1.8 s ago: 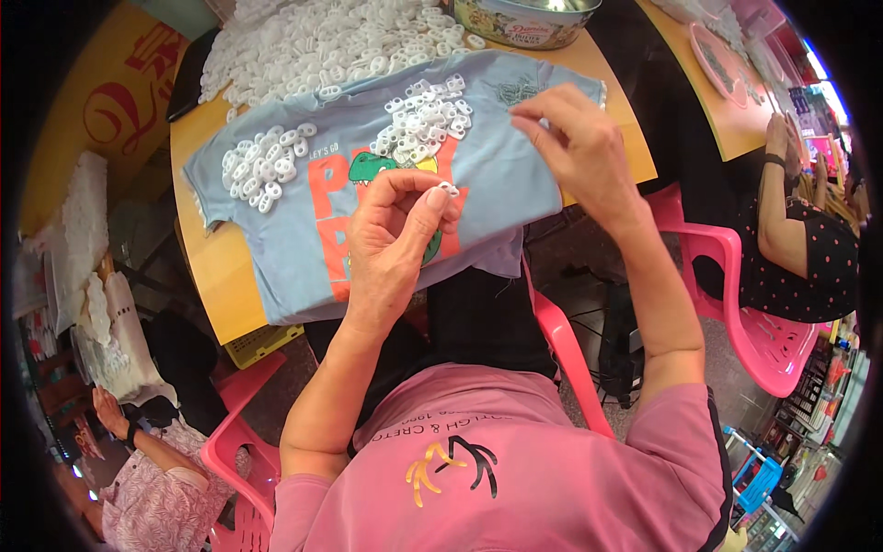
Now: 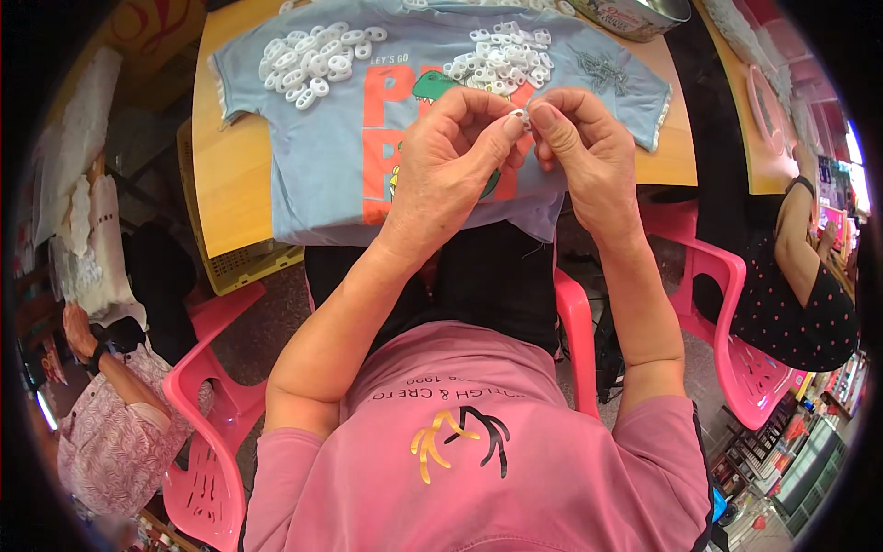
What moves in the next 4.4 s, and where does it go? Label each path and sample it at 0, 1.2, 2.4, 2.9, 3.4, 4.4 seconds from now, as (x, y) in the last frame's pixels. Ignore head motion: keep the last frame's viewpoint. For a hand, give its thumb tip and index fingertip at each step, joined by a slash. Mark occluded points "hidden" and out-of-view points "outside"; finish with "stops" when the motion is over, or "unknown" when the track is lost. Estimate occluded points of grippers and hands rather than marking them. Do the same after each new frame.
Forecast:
small white plastic insert: (520, 117) (515, 114) (524, 119) (474, 112) (301, 198) (342, 147)
white oval plastic shell: hidden hidden hidden hidden (312, 99) (367, 123)
left hand: (516, 118)/(513, 118) (509, 113)/(507, 111) (521, 122)/(516, 123) (466, 114)/(469, 110) (293, 205)/(297, 195) (338, 155)/(341, 144)
right hand: (537, 111)/(527, 108) (543, 110)/(537, 100) (534, 112)/(540, 113) (501, 40)/(479, 49) (318, 91)/(313, 84) (384, 116)/(371, 102)

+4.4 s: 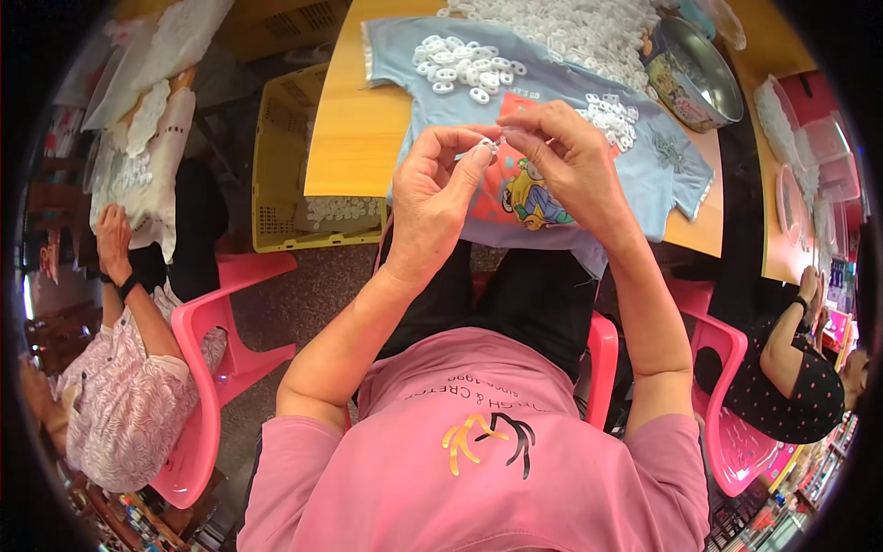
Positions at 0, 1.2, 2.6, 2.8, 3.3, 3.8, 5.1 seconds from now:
small white plastic insert: (488, 145) (528, 158) hidden hidden hidden hidden hidden
white oval plastic shell: (502, 135) (545, 154) (539, 166) (534, 166) (269, 119) hidden hidden
left hand: (485, 149)/(486, 143) (529, 160)/(524, 159) (545, 179)/(568, 174) (541, 178)/(562, 173) (263, 114)/(249, 105) (477, 147)/(489, 110) (606, 175)/(610, 161)
right hand: (518, 135)/(510, 120) (555, 151)/(542, 134) (562, 177)/(557, 106) (558, 176)/(558, 105) (683, 163)/(681, 152) (666, 170)/(669, 162) (641, 159)/(626, 161)

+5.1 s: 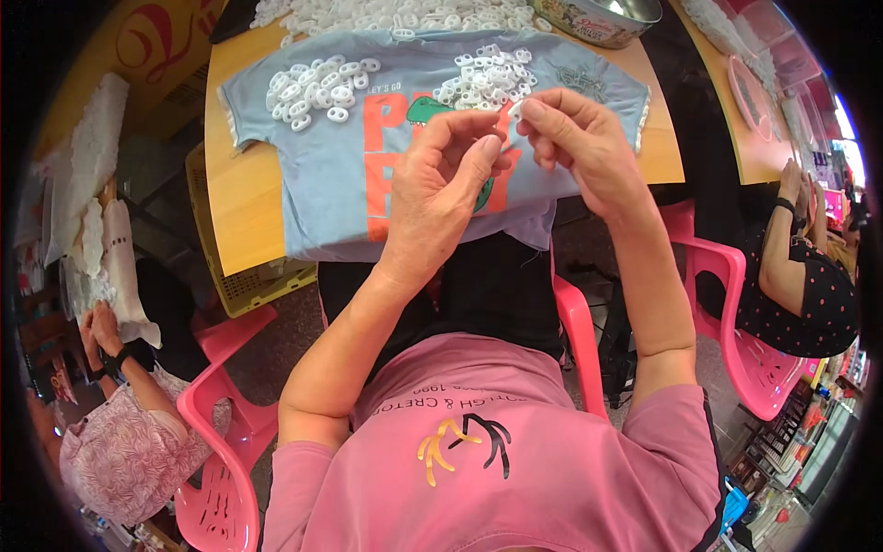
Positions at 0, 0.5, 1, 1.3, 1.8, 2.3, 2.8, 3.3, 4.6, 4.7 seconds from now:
small white plastic insert: (517, 109) (511, 146) (493, 145) (494, 149) (494, 149) (491, 145) (490, 144) (485, 138) (485, 135) (480, 131)
thin metal spring clip: hidden hidden hidden hidden hidden hidden hidden (527, 96) (490, 128) (486, 125)
left hand: (495, 143)/(498, 124) (503, 157)/(505, 133) (488, 150)/(486, 141) (488, 155)/(486, 144) (488, 155)/(485, 144) (485, 152)/(483, 141) (486, 151)/(483, 141) (479, 141)/(478, 135) (480, 135)/(477, 135) (477, 134)/(475, 133)
right hand: (533, 108)/(520, 115) (534, 121)/(519, 146) (605, 104)/(607, 92) (591, 106)/(584, 92) (576, 97)/(573, 87) (584, 104)/(578, 92) (574, 101)/(578, 88) (544, 105)/(528, 87) (500, 131)/(493, 123) (494, 130)/(487, 122)

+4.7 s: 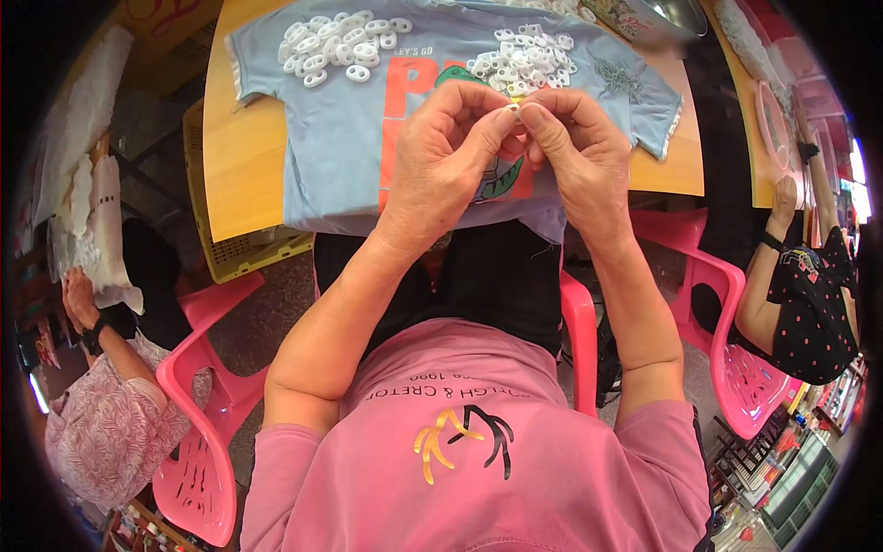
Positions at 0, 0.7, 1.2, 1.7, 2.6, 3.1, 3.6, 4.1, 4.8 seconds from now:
white oval plastic shell: hidden hidden hidden hidden (359, 48) outside (543, 87) (534, 88) (523, 88)
left hand: (511, 113)/(508, 111) (506, 106)/(501, 105) (507, 110)/(505, 105) (510, 109)/(507, 110) (529, 122)/(519, 121) (518, 108)/(517, 112) (508, 101)/(507, 102) stops
right hand: (529, 112)/(521, 102) (540, 104)/(538, 84) (517, 110)/(527, 108) (530, 111)/(538, 111) (393, 50)/(357, 56) outside (560, 98)/(546, 79) (553, 101)/(539, 80) (535, 104)/(533, 82)

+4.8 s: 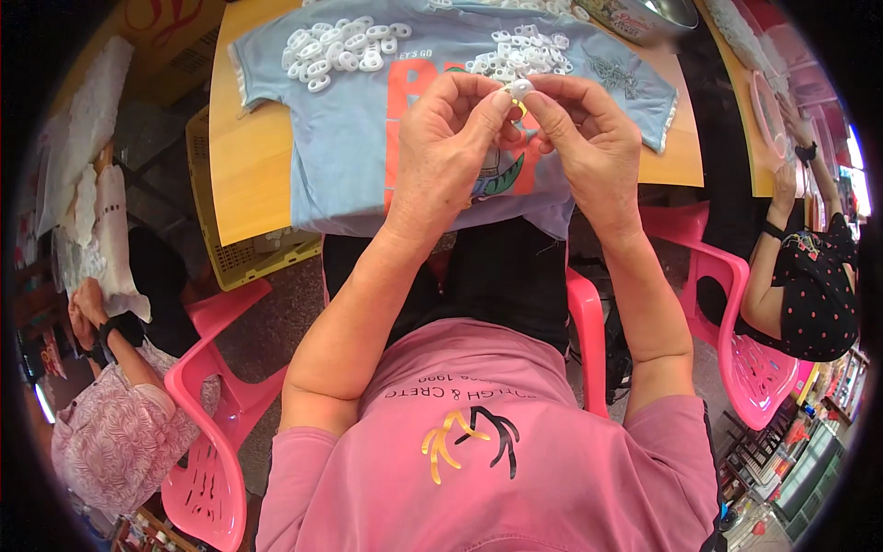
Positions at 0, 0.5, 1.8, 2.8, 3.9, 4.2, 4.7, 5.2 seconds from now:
white oval plastic shell: (521, 87) (510, 88) (256, 212) hidden hidden hidden hidden hidden
small white plastic insert: hidden hidden hidden (531, 82) (555, 124) stops
left hand: (507, 94)/(505, 94) (500, 96)/(499, 96) (256, 220)/(283, 175) (400, 136)/(406, 101) (549, 123)/(546, 113) (547, 125)/(542, 119) stops
right hand: (534, 103)/(531, 81) (522, 102)/(518, 76) (397, 225)/(383, 121) (541, 83)/(532, 85) (563, 133)/(564, 122) (572, 123)/(575, 119) (595, 55)/(596, 47) (589, 42)/(596, 38)

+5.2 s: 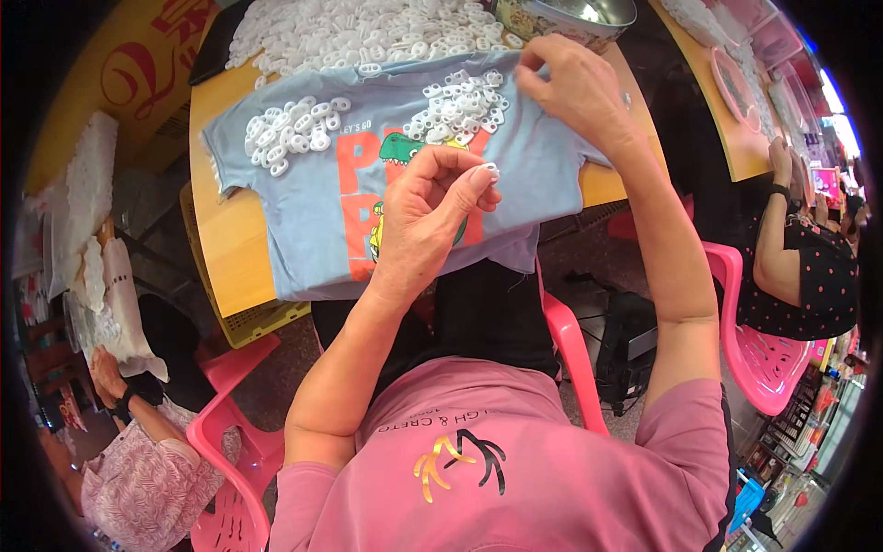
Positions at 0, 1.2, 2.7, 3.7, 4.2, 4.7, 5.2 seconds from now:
small white plastic insert: (490, 170) (487, 160) (480, 154) (480, 161) stops
left hand: (482, 172)/(482, 167) (478, 160)/(478, 157) (474, 156)/(474, 156) (480, 163)/(480, 165) stops
right hand: (528, 68)/(536, 61) (505, 147)/(495, 144) (498, 147)/(501, 137) (490, 160)/(500, 160) (505, 149)/(511, 145) (496, 154)/(501, 155) (498, 159)/(505, 160)

